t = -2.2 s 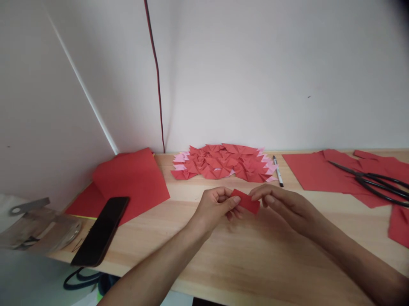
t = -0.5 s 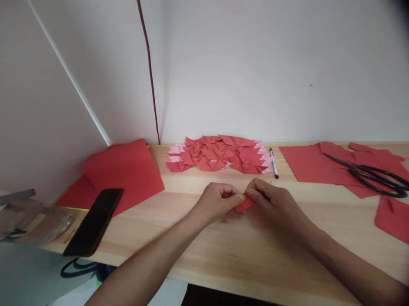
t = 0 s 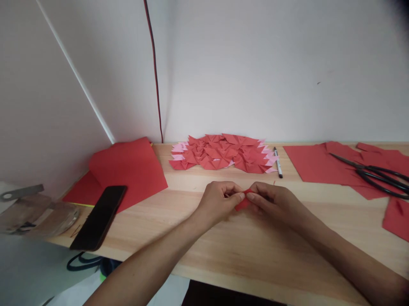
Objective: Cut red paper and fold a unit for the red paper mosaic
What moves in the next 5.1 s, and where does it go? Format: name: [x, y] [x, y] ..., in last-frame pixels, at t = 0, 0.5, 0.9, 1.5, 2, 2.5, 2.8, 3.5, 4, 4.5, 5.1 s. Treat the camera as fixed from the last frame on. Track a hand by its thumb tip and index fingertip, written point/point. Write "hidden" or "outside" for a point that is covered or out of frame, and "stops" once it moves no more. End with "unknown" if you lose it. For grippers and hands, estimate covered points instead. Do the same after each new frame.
small folded red paper piece: [245, 201] [242, 208] [242, 205] [247, 203] [245, 200] [245, 195] [243, 193] [242, 190] [242, 189] [249, 192] [248, 189]
left hand: [244, 195]/[246, 200] [244, 194]/[246, 201] [244, 193]/[247, 197] [246, 197]/[244, 205] [242, 194]/[242, 203] [243, 197]/[241, 197] [241, 197]/[243, 189] [241, 194]/[240, 182] [243, 193]/[239, 179] [239, 182]/[237, 177] [234, 180]/[238, 178]
right hand: [248, 193]/[256, 205] [247, 198]/[253, 210] [249, 199]/[253, 210] [251, 191]/[261, 205] [247, 197]/[257, 209] [248, 196]/[257, 208] [247, 197]/[247, 197] [251, 197]/[247, 186] [256, 195]/[253, 194] [261, 195]/[258, 196] [266, 197]/[260, 194]

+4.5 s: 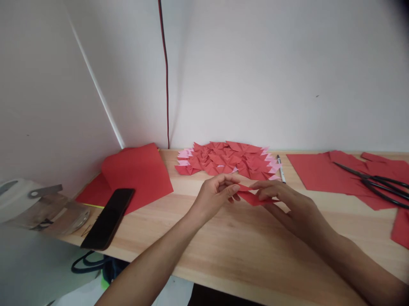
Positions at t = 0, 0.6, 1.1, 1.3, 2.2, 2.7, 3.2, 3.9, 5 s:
left hand: [242, 187]/[241, 183] [238, 185]/[242, 183] [242, 192]/[240, 186] [242, 192]/[240, 185] [246, 195]/[240, 186] [248, 200]/[241, 190] [249, 202]/[242, 191] [246, 198]/[239, 189] [250, 199]/[242, 189]
right hand: [264, 201]/[261, 202] [269, 203]/[263, 200] [266, 203]/[257, 194] [265, 204]/[254, 200] [257, 200]/[254, 198] [259, 205]/[254, 205] [258, 208]/[254, 208] [252, 200]/[253, 199] [252, 196]/[253, 195]

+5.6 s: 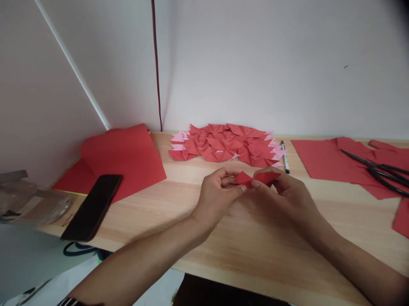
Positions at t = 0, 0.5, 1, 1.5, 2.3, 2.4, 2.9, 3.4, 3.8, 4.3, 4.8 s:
left hand: [252, 187]/[244, 175] [253, 185]/[242, 174] [252, 186]/[243, 172] [263, 187]/[256, 187] [263, 192]/[255, 195] [263, 194]/[257, 198] [259, 194]/[254, 198] [257, 189]/[252, 194] [254, 189]/[252, 191] [255, 185]/[253, 189] [257, 187]/[255, 193]
right hand: [253, 182]/[255, 183] [254, 179]/[256, 182] [253, 179]/[252, 181] [255, 181]/[257, 188] [256, 181]/[259, 201] [259, 181]/[260, 202] [253, 185]/[258, 200] [256, 179]/[267, 195] [254, 180]/[256, 192] [257, 178]/[260, 190] [252, 182]/[253, 187]

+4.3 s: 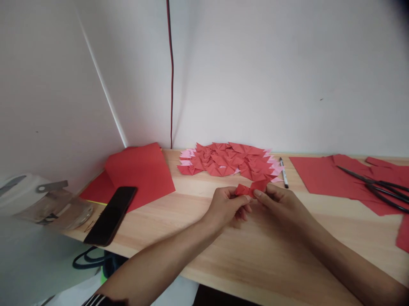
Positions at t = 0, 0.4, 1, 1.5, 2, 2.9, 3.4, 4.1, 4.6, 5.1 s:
small folded red paper piece: [252, 189] [253, 191] [254, 191] [256, 198] [256, 199] [255, 191] [251, 192] [250, 190] [249, 188] [246, 189]
left hand: [253, 197]/[252, 201] [255, 199]/[254, 204] [258, 203]/[254, 207] [252, 210]/[256, 209] [260, 218]/[260, 217] [263, 203]/[258, 201] [259, 201]/[256, 198] [255, 200]/[249, 192] [253, 195]/[249, 191] [249, 191]/[238, 185]
right hand: [254, 190]/[259, 203] [251, 194]/[253, 199] [256, 191]/[257, 202] [256, 198]/[259, 209] [254, 204]/[261, 215] [258, 197]/[260, 210] [254, 197]/[254, 207] [255, 196]/[253, 206] [252, 197]/[253, 208] [250, 199]/[254, 210]

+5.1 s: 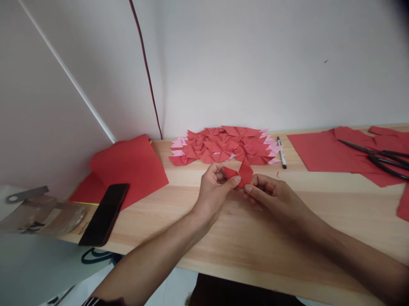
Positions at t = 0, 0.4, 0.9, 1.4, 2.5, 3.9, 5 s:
small folded red paper piece: [240, 175] [239, 179] [237, 179] [240, 176] [240, 183] [241, 186] [238, 179]
left hand: [244, 178]/[232, 172] [252, 183]/[243, 187] [247, 180]/[241, 188] [249, 182]/[244, 186] [252, 191]/[243, 194] [251, 194]/[243, 195] [247, 184]/[240, 187]

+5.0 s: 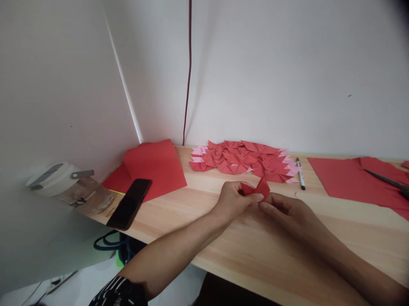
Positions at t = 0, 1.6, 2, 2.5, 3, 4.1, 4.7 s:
left hand: [266, 196]/[258, 198] [262, 190]/[260, 192] [270, 197]/[263, 199] [265, 194]/[261, 197] [270, 204]/[262, 205] [268, 195]/[261, 200] [265, 189]/[260, 197]
right hand: [262, 203]/[262, 212] [264, 202]/[266, 211] [262, 205]/[260, 211] [261, 207]/[266, 217] [264, 199]/[268, 212] [265, 201]/[268, 212] [263, 203]/[269, 217]

